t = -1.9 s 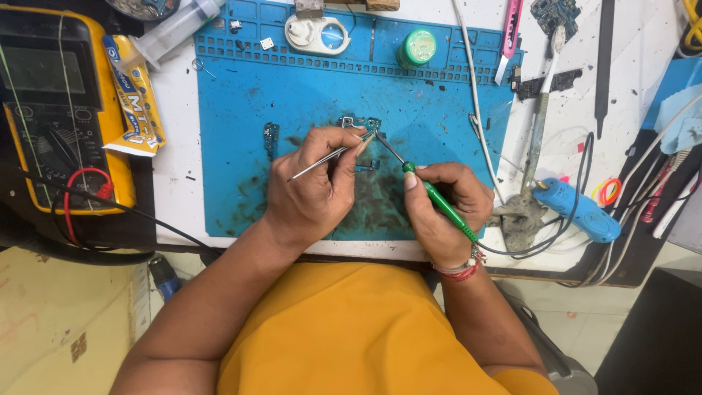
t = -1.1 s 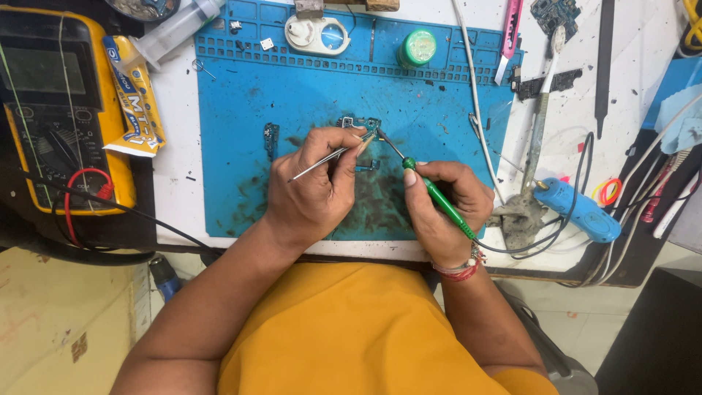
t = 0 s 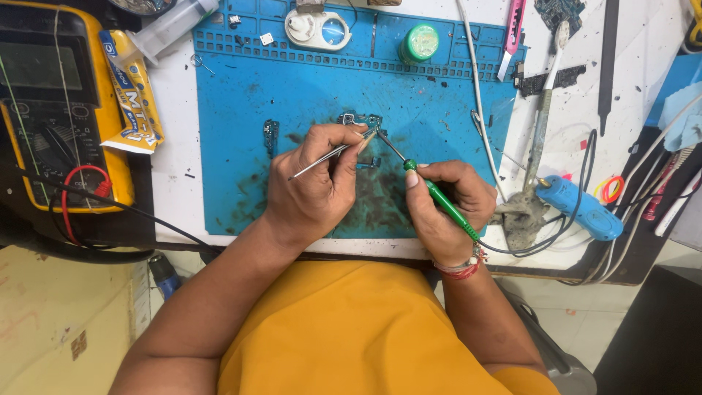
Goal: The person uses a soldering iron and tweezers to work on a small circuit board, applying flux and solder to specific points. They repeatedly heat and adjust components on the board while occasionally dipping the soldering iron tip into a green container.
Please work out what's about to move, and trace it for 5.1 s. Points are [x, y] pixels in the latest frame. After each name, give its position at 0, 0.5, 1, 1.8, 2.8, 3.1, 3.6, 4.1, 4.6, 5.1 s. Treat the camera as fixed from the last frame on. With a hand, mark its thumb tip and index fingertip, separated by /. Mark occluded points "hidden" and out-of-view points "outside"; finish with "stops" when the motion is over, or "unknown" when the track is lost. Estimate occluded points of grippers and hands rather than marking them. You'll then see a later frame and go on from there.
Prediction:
green soldering iron: [433, 191] [434, 188] [434, 188] [433, 191] [433, 192] [433, 192] [435, 191] [435, 192] [451, 183] [457, 190]
metal tweezers: [329, 155] [328, 155] [328, 155] [328, 154] [329, 154] [329, 154] [329, 155] [329, 155] [288, 164] [237, 70]
right hand: [414, 172]/[424, 170] [415, 169]/[423, 167] [416, 170]/[424, 167] [415, 171]/[423, 168] [413, 172]/[423, 169] [414, 173]/[422, 170] [416, 171]/[426, 169] [416, 173]/[426, 170] [436, 168]/[448, 162] [443, 174]/[455, 165]

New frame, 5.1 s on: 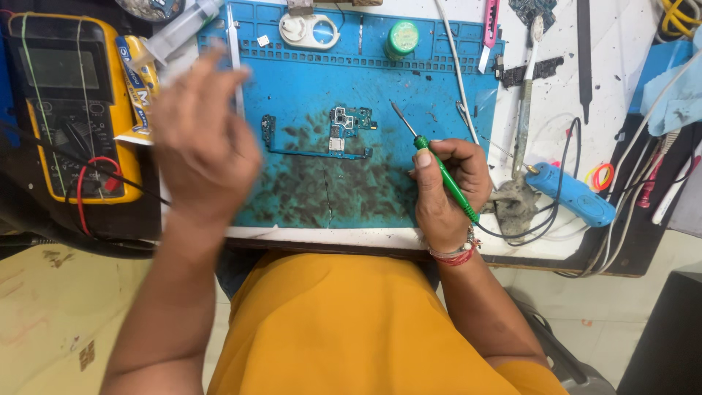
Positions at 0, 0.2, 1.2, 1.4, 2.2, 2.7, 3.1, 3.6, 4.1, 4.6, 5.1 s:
green soldering iron: [440, 169] [443, 168] [415, 188] [413, 187] stops
left hand: [240, 109]/[249, 72] [369, 168]/[326, 114] [349, 164]/[346, 146] stops
right hand: [426, 154]/[437, 145] [434, 156]/[440, 145] [395, 173]/[404, 169] [393, 171]/[402, 166] stops

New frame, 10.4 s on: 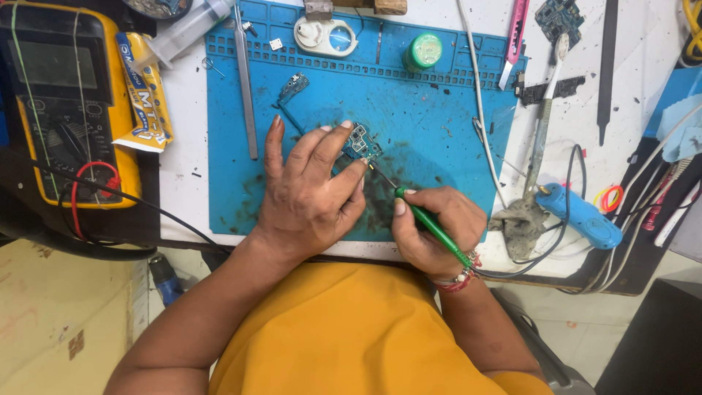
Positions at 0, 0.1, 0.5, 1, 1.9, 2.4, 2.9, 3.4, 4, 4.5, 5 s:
green soldering iron: [422, 216] [426, 214] [424, 217] [424, 215] [426, 216] [425, 215] [427, 214] [428, 214] [459, 196] [473, 220] [469, 197]
left hand: [361, 185]/[361, 166] [361, 185]/[361, 166] [361, 185]/[361, 165] [362, 184]/[362, 164] [362, 183]/[362, 166] [363, 183]/[361, 166] [361, 185]/[361, 165] [362, 185]/[362, 165] [363, 185]/[362, 167] [361, 190]/[359, 173] [367, 203]/[362, 179]
right hand: [404, 197]/[414, 196] [407, 194]/[416, 193] [405, 195]/[415, 194] [405, 194]/[415, 194] [405, 196]/[415, 196] [406, 196]/[415, 196] [407, 195]/[416, 195] [407, 193]/[416, 194] [441, 180]/[451, 174] [452, 195]/[451, 193] [451, 173]/[458, 169]

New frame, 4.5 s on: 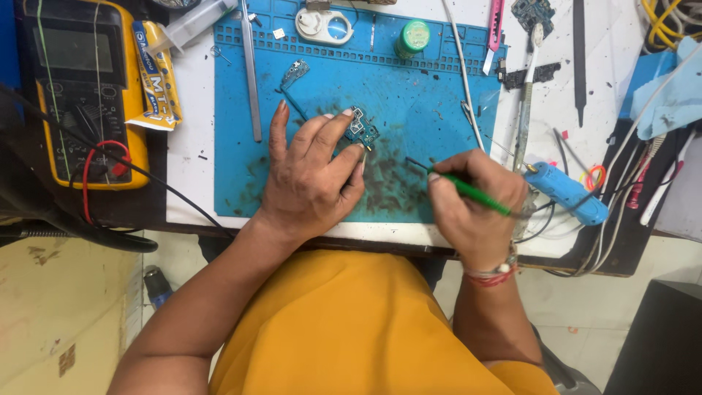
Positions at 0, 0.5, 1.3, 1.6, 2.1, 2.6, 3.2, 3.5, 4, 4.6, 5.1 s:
green soldering iron: [466, 191] [461, 169] [456, 157] [456, 158] [455, 157] [457, 157] [461, 160] [458, 159] [460, 163] [615, 75] [597, 65]
small blue circuit board: [356, 128] [348, 116] stops
flat dark metal file: [579, 53] [579, 53] [579, 53] [579, 53] [579, 53] [579, 53] [579, 53] [579, 53] [579, 53] [579, 53] [574, 29]
left hand: [358, 166]/[356, 150] [364, 180]/[359, 156] [368, 179]/[361, 150] [367, 180]/[361, 151] [367, 179]/[361, 151] [368, 178]/[360, 150] [368, 178]/[360, 154] [370, 181]/[360, 169] [361, 180]/[357, 164] stops
right hand: [445, 167]/[444, 167] [443, 147]/[450, 143] [438, 139]/[446, 139] [437, 140]/[447, 140] [436, 139]/[446, 138] [438, 140]/[447, 138] [446, 142]/[453, 140] [442, 142]/[451, 138] [450, 143]/[455, 139] [600, 77]/[614, 52] [594, 75]/[599, 58]

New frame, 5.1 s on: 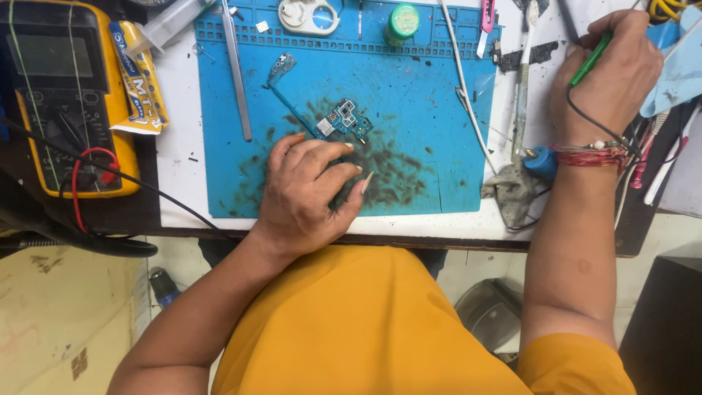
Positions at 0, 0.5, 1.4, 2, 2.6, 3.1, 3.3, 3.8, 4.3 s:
green soldering iron: [592, 57] [427, 182] [490, 211] [497, 231] [460, 165] [447, 167] stops
flat dark metal file: [568, 22] [369, 182] [427, 161] [433, 160] [402, 166] stops
left hand: [361, 185]/[354, 172] [346, 215]/[322, 212] [399, 189]/[387, 187] [387, 193]/[391, 185] [334, 161]/[325, 147] [340, 161]/[331, 145] stops
right hand: [590, 67]/[594, 50] [419, 184]/[422, 185] [477, 192]/[485, 190] [484, 190]/[487, 193] [445, 147]/[453, 144] [430, 148]/[438, 147] stops

